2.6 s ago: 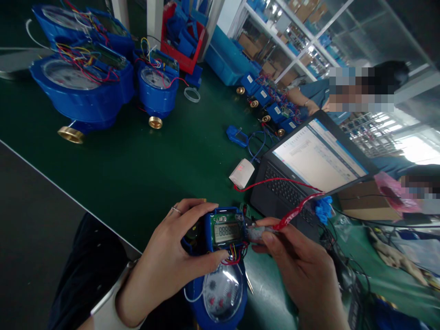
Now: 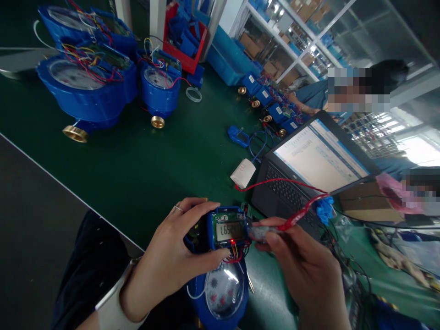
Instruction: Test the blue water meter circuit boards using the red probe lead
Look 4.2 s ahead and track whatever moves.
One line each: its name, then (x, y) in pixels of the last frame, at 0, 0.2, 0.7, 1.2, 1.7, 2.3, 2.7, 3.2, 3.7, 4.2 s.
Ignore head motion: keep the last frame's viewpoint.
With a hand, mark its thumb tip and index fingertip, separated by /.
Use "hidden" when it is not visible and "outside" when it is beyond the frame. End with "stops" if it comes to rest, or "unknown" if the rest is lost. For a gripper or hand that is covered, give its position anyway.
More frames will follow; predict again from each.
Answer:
blue water meter with circuit board: (221, 270) (221, 271) (216, 267) (212, 260) (217, 272) (223, 262) stops
red probe lead with grey tip: (272, 231) (280, 229) (313, 281) outside (277, 230) (272, 228) (269, 228) (268, 226) (263, 226) (261, 226)
right hand: (267, 232)/(259, 226) (278, 231)/(268, 225) (313, 292)/(299, 267) outside/(306, 301) (274, 238)/(258, 223) (264, 234)/(252, 226) (262, 233)/(250, 227) (261, 231)/(251, 226) (256, 233)/(247, 228) (253, 235)/(243, 229)

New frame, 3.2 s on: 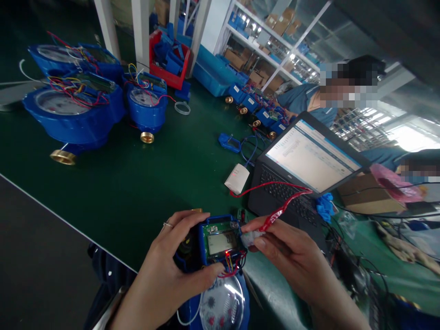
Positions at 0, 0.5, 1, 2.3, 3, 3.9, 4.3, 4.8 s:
right hand: (255, 238)/(245, 233) (251, 241)/(241, 236) (247, 244)/(236, 237) (254, 240)/(244, 236) (252, 240)/(243, 239) (252, 241)/(242, 239) (257, 240)/(246, 236) (259, 241)/(249, 236)

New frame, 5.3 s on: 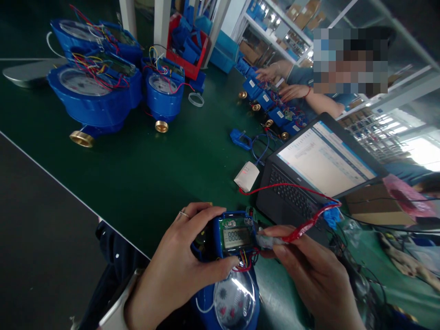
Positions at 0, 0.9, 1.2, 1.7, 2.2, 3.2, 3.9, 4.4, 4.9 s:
blue water meter with circuit board: (230, 275) (230, 275) (229, 275) (230, 274) (229, 275) (230, 275) (229, 276) (230, 286) (205, 242)
red probe lead with grey tip: (280, 240) (275, 232) (274, 232) (278, 241) (278, 243) (276, 235) (279, 239) (285, 270) (285, 270)
left hand: (230, 255)/(226, 212) (229, 254)/(226, 212) (230, 255)/(226, 212) (229, 254)/(226, 212) (229, 255)/(225, 213) (229, 255)/(226, 213) (229, 255)/(224, 212) (235, 263)/(204, 193) (186, 257)/(165, 210)
right hand: (276, 243)/(266, 236) (270, 238)/(259, 232) (269, 237)/(256, 225) (271, 244)/(260, 237) (271, 246)/(260, 239) (272, 239)/(258, 233) (275, 243)/(264, 233) (293, 269)/(287, 259) (206, 278)/(225, 218)

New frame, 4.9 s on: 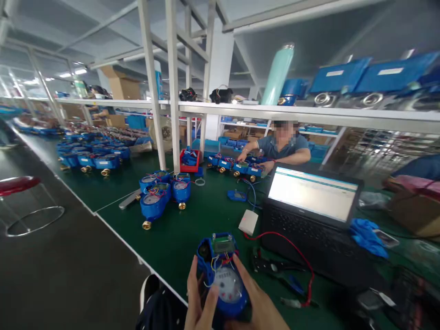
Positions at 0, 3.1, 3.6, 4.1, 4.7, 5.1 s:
blue water meter with circuit board: (223, 277) hidden hidden (202, 193) stops
red probe lead with grey tip: (302, 304) (302, 304) (302, 304) (302, 304) (302, 304) (291, 289)
blue water meter with circuit board: hidden hidden hidden outside (230, 280) (231, 277)

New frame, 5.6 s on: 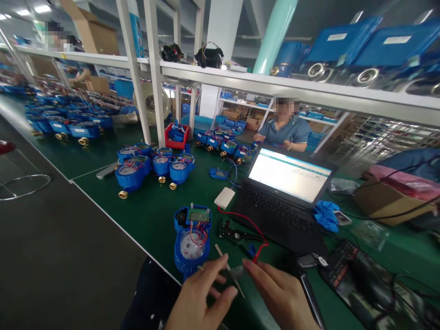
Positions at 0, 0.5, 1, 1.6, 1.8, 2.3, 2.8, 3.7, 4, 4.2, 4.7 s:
red probe lead with grey tip: (246, 267) (242, 248) (223, 210) (220, 213) stops
left hand: (230, 285)/(231, 260) (208, 252)/(211, 237) (198, 224)/(196, 207) stops
right hand: (257, 275)/(241, 262) (239, 255)/(235, 246) (222, 216)/(218, 213) (218, 218)/(215, 216) (216, 218)/(214, 215) (216, 217)/(212, 213) (215, 216)/(212, 214) (218, 222)/(214, 216) (218, 219)/(216, 217) stops

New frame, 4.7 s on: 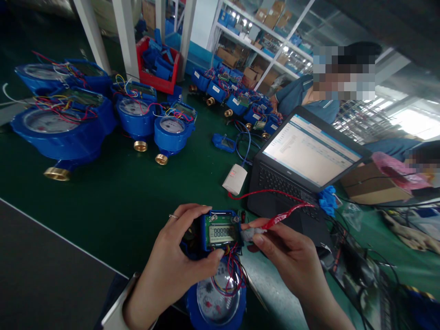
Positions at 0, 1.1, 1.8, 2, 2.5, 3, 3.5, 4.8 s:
red probe lead with grey tip: (262, 229) (266, 243) (267, 243) (263, 235) (258, 227) (256, 226) (259, 228) (256, 224)
right hand: (252, 235)/(245, 229) (253, 247)/(249, 237) (255, 248)/(250, 240) (253, 241)/(246, 231) (249, 234)/(242, 228) (248, 233)/(242, 229) (253, 233)/(243, 230) (248, 230)/(240, 229)

